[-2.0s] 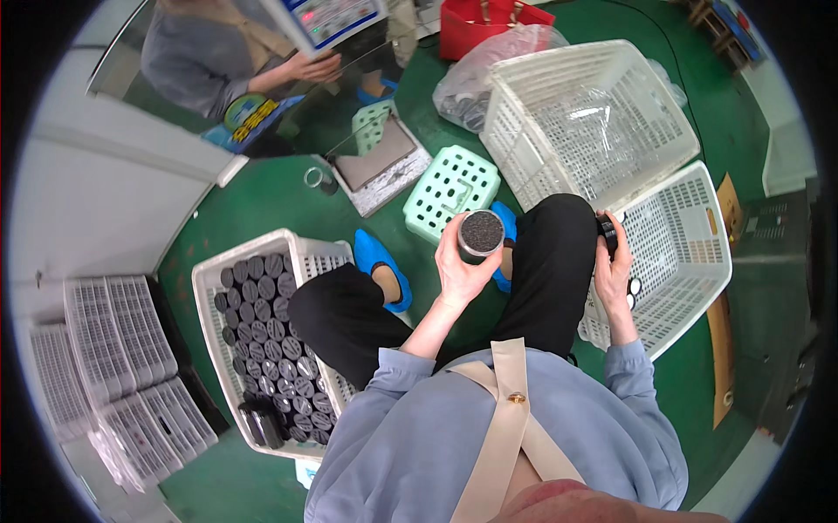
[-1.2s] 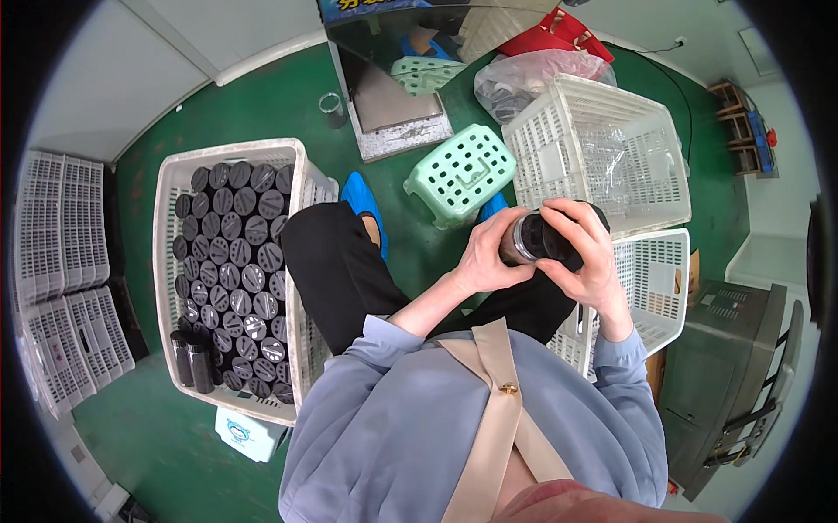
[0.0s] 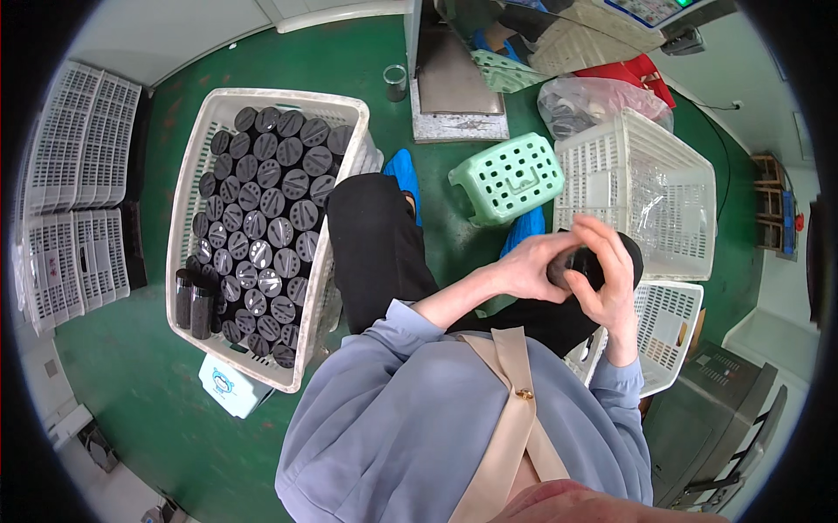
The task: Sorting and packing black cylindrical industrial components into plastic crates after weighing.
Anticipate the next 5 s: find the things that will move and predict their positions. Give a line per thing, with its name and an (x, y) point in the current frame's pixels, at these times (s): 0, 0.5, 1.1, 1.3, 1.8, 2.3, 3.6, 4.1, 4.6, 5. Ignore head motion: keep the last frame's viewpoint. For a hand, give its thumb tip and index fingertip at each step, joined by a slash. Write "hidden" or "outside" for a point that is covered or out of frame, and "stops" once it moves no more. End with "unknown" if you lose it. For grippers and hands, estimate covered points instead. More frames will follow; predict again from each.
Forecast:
clear plastic jar: (562, 271) (563, 276) (556, 262) (562, 283) (553, 313) (560, 266) (586, 264) (225, 273) (213, 301) hidden
black screw lid: (584, 268) (583, 270) (577, 256) (584, 268) (588, 285) (579, 261) (604, 268) (231, 255) hidden hidden
left hand: (563, 293)/(584, 251) (564, 306)/(579, 275) (560, 280)/(571, 241) (563, 312)/(583, 277) (559, 333)/(576, 315) (571, 291)/(575, 253) (589, 291)/(590, 234) (245, 266)/(210, 251) (228, 315)/(195, 287) (362, 148)/(368, 118)
right hand: (570, 267)/(577, 230) (572, 257)/(575, 249) (563, 251)/(569, 229) (565, 263)/(568, 244) (566, 292)/(567, 277) (563, 261)/(571, 239) (614, 277)/(621, 246) (643, 203)/(638, 191) (658, 197)/(653, 190) (625, 217)/(625, 219)

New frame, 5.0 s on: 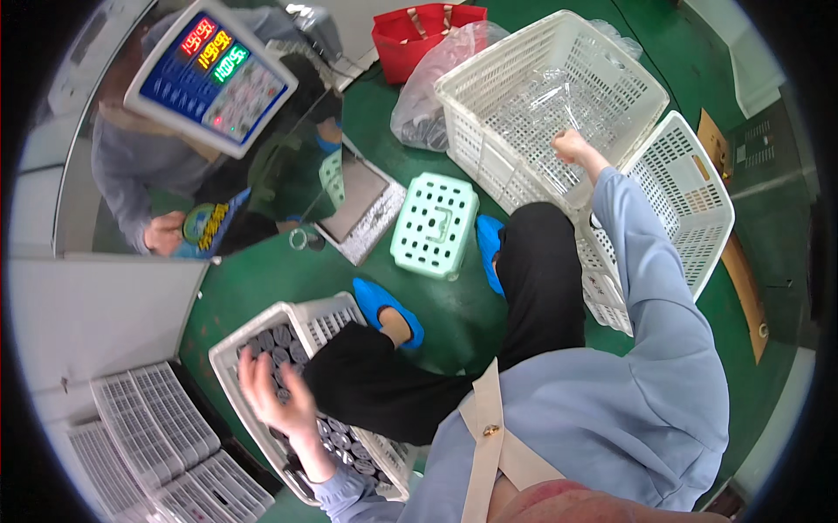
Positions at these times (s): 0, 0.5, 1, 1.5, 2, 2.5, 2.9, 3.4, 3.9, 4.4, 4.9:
clear plastic jar: hidden (548, 112) (554, 98) (415, 216) (376, 227) (359, 206) stops
left hand: (282, 365)/(264, 354) (417, 283)/(418, 265) (424, 279)/(422, 256) (435, 242)/(382, 194) (398, 232)/(370, 227) (382, 207)/(348, 210) stops
right hand: (549, 143)/(553, 144) (526, 124)/(552, 120) (542, 101)/(562, 98) (433, 222)/(406, 179) (337, 37)/outside (340, 25)/(328, 1) (379, 129)/(361, 90) (380, 178)/(360, 155) (376, 192)/(369, 172) (382, 203)/(378, 183) (399, 205)/(378, 190)

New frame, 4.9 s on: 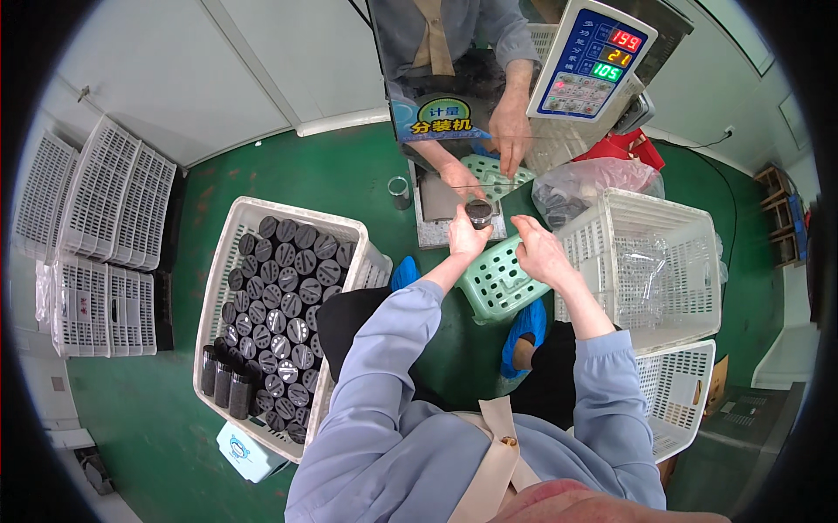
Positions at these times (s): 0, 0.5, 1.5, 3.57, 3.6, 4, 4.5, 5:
clear plastic jar: (478, 213) (480, 212) (505, 265) (524, 319) (527, 320) (529, 323) (526, 325) (542, 341)
black screw lid: hidden hidden hidden (654, 362) (652, 363) (634, 361) (618, 363) (633, 346)
left hand: (493, 225)/(467, 206) (493, 224)/(468, 201) (517, 279)/(506, 248) (533, 330)/(525, 299) (534, 331)/(526, 299) (539, 337)/(530, 303) (538, 339)/(529, 306) (543, 355)/(544, 320)
right hand: (525, 244)/(518, 219) (530, 272)/(525, 244) (629, 400)/(637, 391) (675, 359)/(665, 365) (675, 358)/(664, 369) (648, 352)/(640, 347) (635, 351)/(621, 341) (632, 344)/(637, 327)

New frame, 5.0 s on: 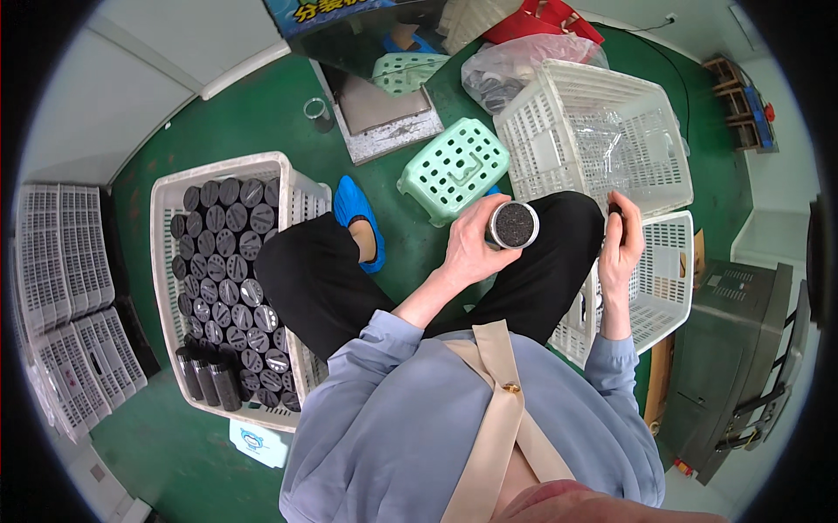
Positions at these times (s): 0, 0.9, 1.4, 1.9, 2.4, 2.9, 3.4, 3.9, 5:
clear plastic jar: (511, 226) (515, 246) (532, 247) (526, 236) (513, 224) (504, 228) (501, 235) (507, 248) (499, 237)
black screw lid: (614, 216) (529, 237) (540, 242) (540, 223) (533, 206) (518, 213) (516, 225) (525, 240) (516, 227)
left hand: (516, 241)/(507, 202) (537, 256)/(527, 215) (543, 268)/(543, 223) (540, 256)/(537, 214) (529, 235)/(518, 193) (525, 236)/(513, 198) (511, 251)/(512, 225) (511, 268)/(513, 246) (514, 260)/(514, 218)
right hand: (612, 214)/(614, 194) (518, 247)/(511, 216) (530, 252)/(525, 211) (526, 216)/(525, 199) (522, 198)/(523, 184) (503, 206)/(506, 196) (497, 222)/(501, 207) (507, 242)/(506, 225) (499, 230)/(497, 210)

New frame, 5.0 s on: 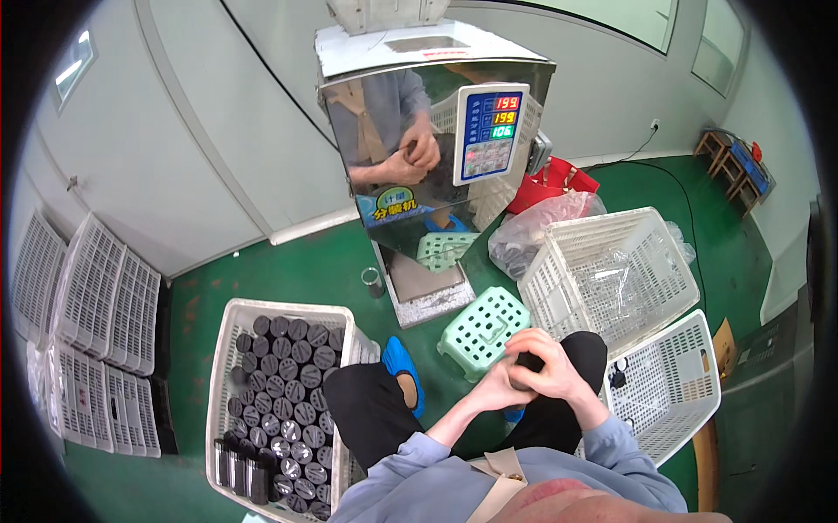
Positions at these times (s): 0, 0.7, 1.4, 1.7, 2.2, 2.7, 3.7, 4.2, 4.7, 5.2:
clear plastic jar: (520, 377) (525, 419) (514, 447) (371, 428) (278, 490) stops
black screw lid: (529, 363) (544, 394) (540, 412) (388, 399) (282, 472) hidden hidden hidden hidden hidden
left hand: (534, 395)/(533, 362) (537, 425)/(550, 398) (550, 440)/(541, 421) (414, 418)/(359, 391) (293, 479)/(262, 464) (291, 435)/(275, 427) (509, 346)/(509, 339) (486, 362)/(492, 347) (486, 369)/(493, 354) (483, 368)/(487, 350)
right hand: (516, 367)/(514, 352) (528, 404)/(530, 393) (519, 416)/(525, 411) (514, 361)/(506, 338) (505, 317)/(501, 312) (502, 330)/(500, 325) (580, 286)/(582, 293) (581, 285)/(574, 295) (586, 280)/(582, 292) (584, 274)/(576, 285)

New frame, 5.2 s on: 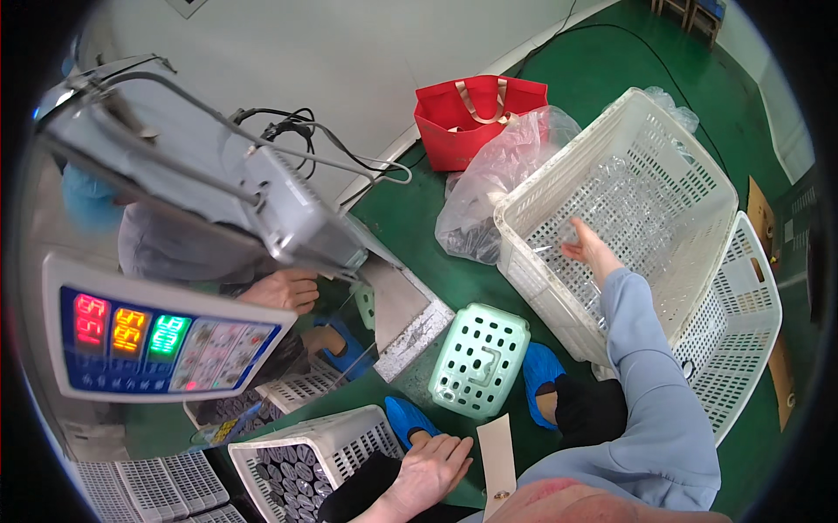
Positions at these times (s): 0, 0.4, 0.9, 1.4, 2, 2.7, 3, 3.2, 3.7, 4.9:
clear plastic jar: (555, 239) (571, 253) (409, 384) (400, 338) stops
left hand: (470, 461)/(467, 440) (476, 452)/(457, 413) (440, 393)/(396, 360) (422, 343)/(381, 333) (422, 341)/(372, 326) (421, 341)/(380, 330) stops
right hand: (577, 210)/(571, 222) (577, 265)/(573, 232) (435, 320)/(427, 255) (353, 193)/(353, 109) (404, 285)/(379, 225) (416, 327)/(407, 305) (421, 310)/(422, 277) (415, 326)/(403, 302) (401, 339)/(397, 296) (429, 345)/(419, 328)

